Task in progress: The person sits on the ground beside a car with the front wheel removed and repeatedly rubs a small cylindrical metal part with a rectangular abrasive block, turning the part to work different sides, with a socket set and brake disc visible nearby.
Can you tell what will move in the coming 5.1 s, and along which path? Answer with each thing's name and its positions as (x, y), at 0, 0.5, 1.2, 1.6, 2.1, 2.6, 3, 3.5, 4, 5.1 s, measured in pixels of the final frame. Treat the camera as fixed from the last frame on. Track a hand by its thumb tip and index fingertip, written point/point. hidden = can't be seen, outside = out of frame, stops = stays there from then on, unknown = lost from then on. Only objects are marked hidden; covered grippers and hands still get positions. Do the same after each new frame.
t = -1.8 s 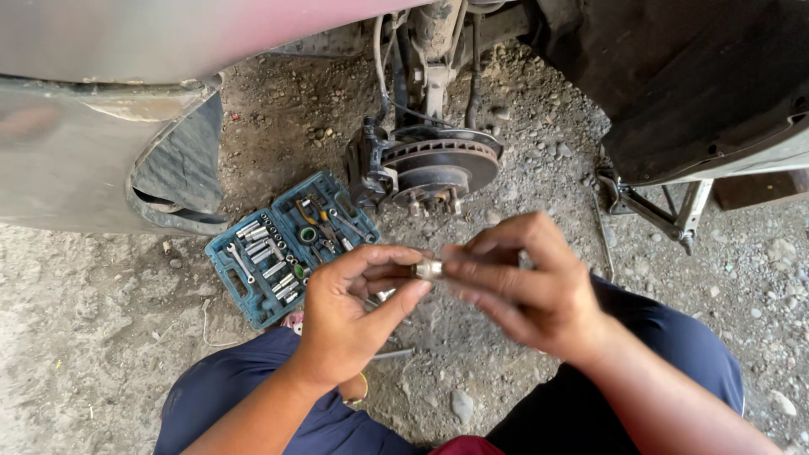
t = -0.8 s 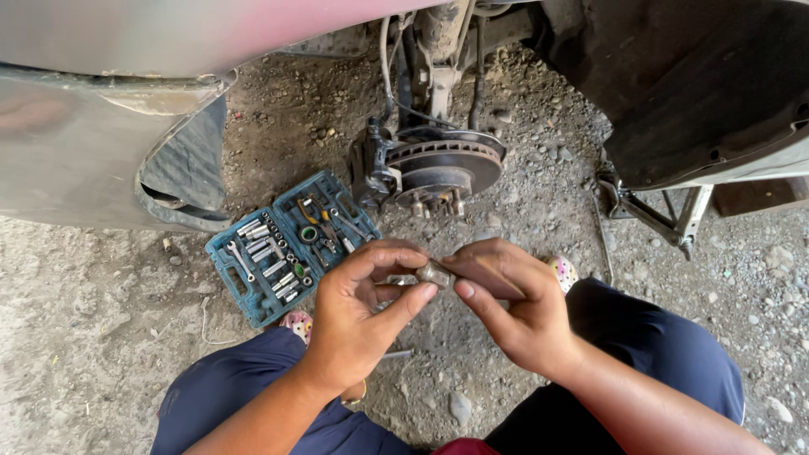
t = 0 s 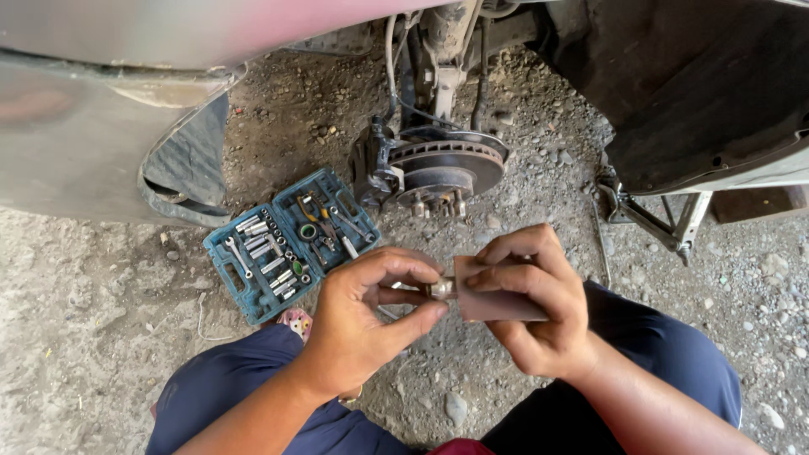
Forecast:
reddish-brown sandpaper piece: (496, 296) (474, 310) (474, 282) (474, 280) (473, 290) (476, 283) (476, 283) (506, 250) (486, 260) (483, 279)
right hand: (488, 309)/(476, 281) (457, 338)/(456, 294) (473, 307)/(466, 280) (477, 300)/(470, 281) (479, 315)/(472, 292) (482, 302)/(475, 284) (482, 302)/(475, 287) (518, 247)/(494, 249) (496, 264)/(486, 252) (497, 288)/(479, 263)

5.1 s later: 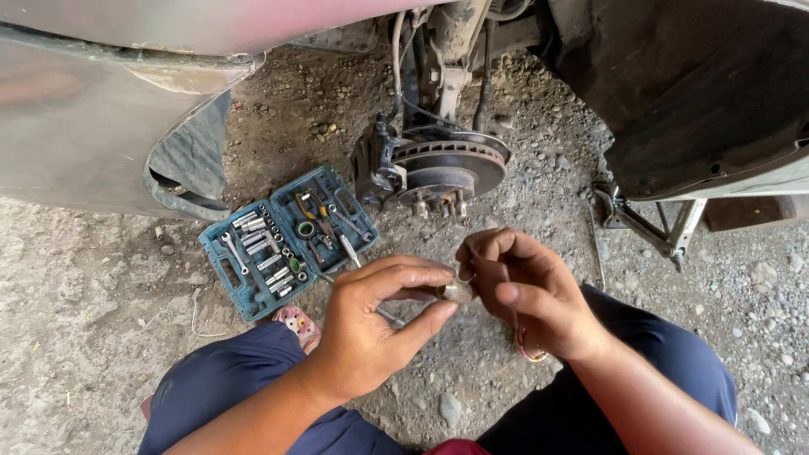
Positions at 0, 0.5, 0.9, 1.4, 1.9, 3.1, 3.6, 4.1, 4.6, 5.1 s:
silver metal lug nut: (456, 292) (450, 290) (442, 289) (449, 290) (450, 291) (450, 295) (462, 311) (462, 319) (465, 317) (458, 307)
reddish-brown sandpaper piece: (489, 278) (477, 274) (476, 283) (479, 285) (479, 285) (486, 295) (506, 284) (507, 290) (503, 294) (505, 287)
left hand: (450, 309)/(449, 278) (443, 309)/(440, 278) (436, 305)/(437, 275) (444, 305)/(444, 278) (443, 304)/(443, 279) (450, 316)/(446, 279) (456, 331)/(450, 288) (457, 339)/(448, 296) (456, 335)/(452, 292) (448, 327)/(447, 278)
right hand: (504, 288)/(485, 263) (487, 282)/(473, 241) (480, 302)/(465, 287) (481, 301)/(470, 288) (479, 299)/(468, 286) (473, 310)/(468, 291) (496, 299)/(484, 286) (494, 312)/(486, 303) (492, 319)/(481, 306) (483, 313)/(478, 292)

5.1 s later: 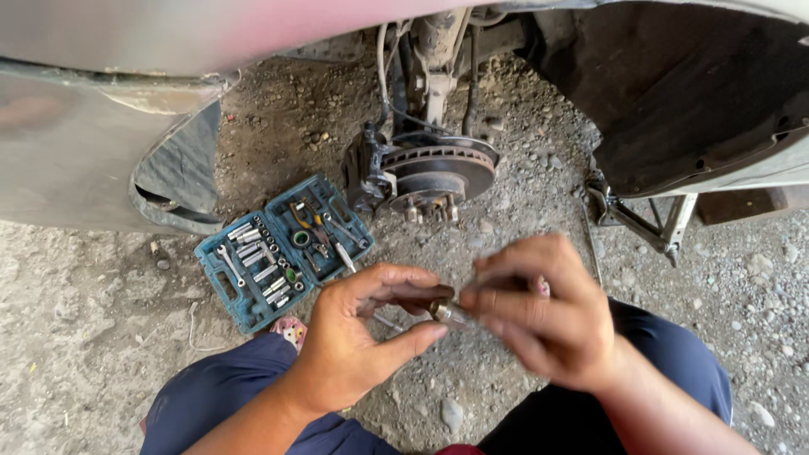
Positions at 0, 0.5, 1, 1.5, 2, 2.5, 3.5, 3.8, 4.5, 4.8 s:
reddish-brown sandpaper piece: (490, 291) (490, 280) (482, 287) (475, 307) (477, 303) (478, 284) (480, 298) (469, 290) stops
left hand: (437, 333)/(434, 283) (436, 329)/(433, 285) (438, 333)/(433, 289) (438, 340)/(433, 303) (438, 335)/(438, 313) (441, 333)/(440, 311) (448, 342)/(447, 290) (437, 331)/(435, 288) (443, 334)/(441, 294) (443, 334)/(444, 292)
right hand: (470, 318)/(464, 297) (472, 312)/(463, 291) (461, 318)/(455, 301) (472, 341)/(460, 330) (469, 337)/(462, 326) (469, 322)/(459, 313) (462, 333)/(469, 303) (457, 323)/(456, 297) (459, 324)/(450, 305) (461, 319)/(454, 299)

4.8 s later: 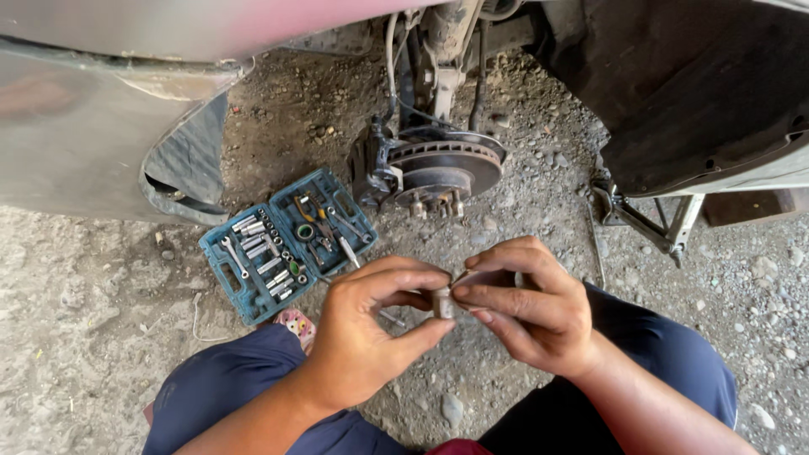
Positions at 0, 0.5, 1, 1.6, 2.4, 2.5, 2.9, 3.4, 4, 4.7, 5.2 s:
silver metal lug nut: (442, 303) (438, 303) (447, 317) (446, 308) (445, 295) (445, 295) (442, 304) (434, 294) (451, 327) (445, 315) (443, 311)
reddish-brown sandpaper piece: (482, 284) (477, 295) (476, 298) (474, 300) (497, 282) (496, 288) (483, 292) (478, 286) (469, 307) (477, 303) (477, 307)
left hand: (450, 327)/(452, 286) (445, 326)/(439, 282) (449, 331)/(446, 292) (450, 329)/(447, 292) (446, 325)/(446, 273) (446, 322)/(446, 275) (445, 329)/(443, 285) (437, 320)/(442, 275) (450, 344)/(454, 304) (452, 344)/(459, 304) (447, 339)/(454, 297)
right hand: (468, 313)/(462, 293) (457, 326)/(453, 304) (462, 321)/(456, 304) (456, 325)/(450, 305) (501, 321)/(497, 285) (493, 327)/(488, 282) (471, 317)/(462, 295) (469, 307)/(468, 286) (465, 327)/(460, 302) (464, 324)/(461, 303) (459, 329)/(459, 307)

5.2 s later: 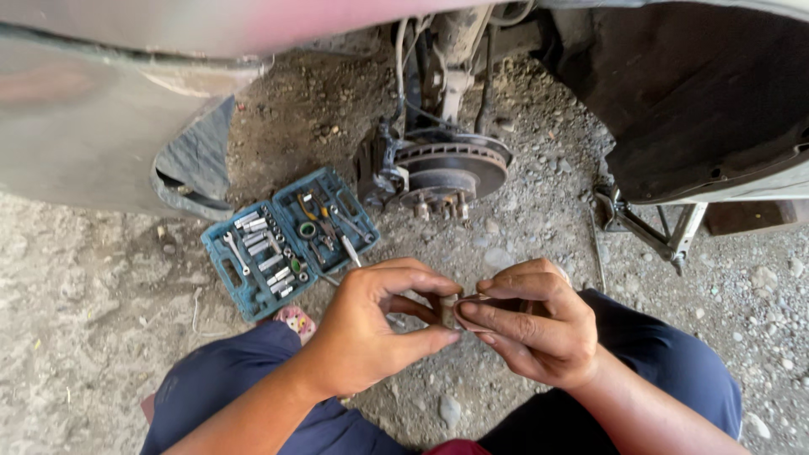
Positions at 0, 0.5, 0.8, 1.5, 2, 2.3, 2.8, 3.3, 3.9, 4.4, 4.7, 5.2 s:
reddish-brown sandpaper piece: (484, 310) (472, 313) (472, 316) (471, 312) (476, 305) (486, 302) (470, 311) (487, 297) (477, 307) (492, 288) (484, 289) (479, 296)
left hand: (453, 340)/(461, 299) (456, 346)/(462, 309) (453, 345)/(459, 307) (460, 345)/(466, 303) (460, 342)/(463, 305) (446, 332)/(450, 289) (457, 342)/(460, 300) (449, 330)/(455, 290) (458, 341)/(459, 306) (447, 326)/(452, 282) (450, 325)/(455, 281) (455, 337)/(462, 301)
right hand: (466, 331)/(467, 309) (462, 337)/(458, 313) (461, 336)/(458, 313) (458, 336)/(456, 314) (463, 335)/(461, 310) (467, 327)/(470, 303) (457, 343)/(451, 314) (468, 326)/(463, 299) (462, 333)/(458, 309) (507, 323)/(488, 281) (477, 328)/(462, 294) (468, 332)/(455, 301)

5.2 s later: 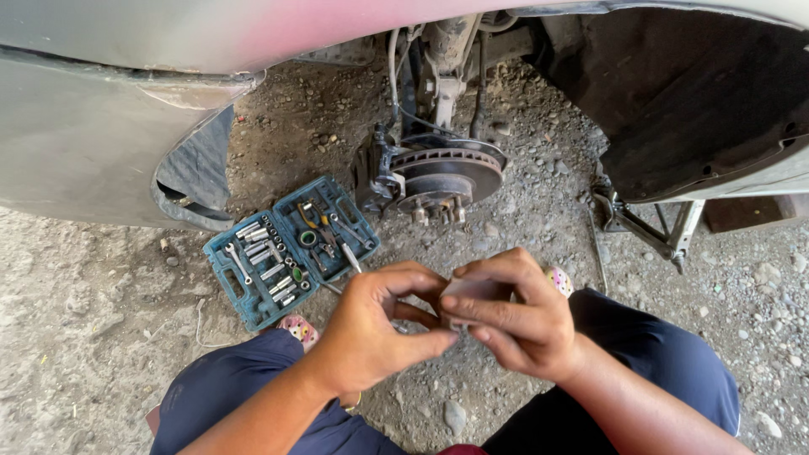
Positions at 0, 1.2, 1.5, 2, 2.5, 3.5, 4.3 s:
silver metal lug nut: (456, 324) (433, 296) (437, 300) (449, 305) (466, 314) (462, 325) (446, 299)
reddish-brown sandpaper piece: (474, 297) (484, 287) (491, 259) (491, 284) (490, 284) (478, 299) (496, 264)
left hand: (451, 338)/(457, 302) (434, 323)/(439, 285) (437, 328)/(439, 286) (451, 330)/(461, 292) (461, 333)/(471, 297) (459, 337)/(462, 301) (443, 327)/(451, 280)
right hand: (464, 333)/(450, 302) (475, 320)/(461, 292) (520, 297)/(487, 268) (487, 317)/(463, 285) (491, 319)/(464, 285) (479, 328)/(454, 298) (520, 304)/(491, 272)

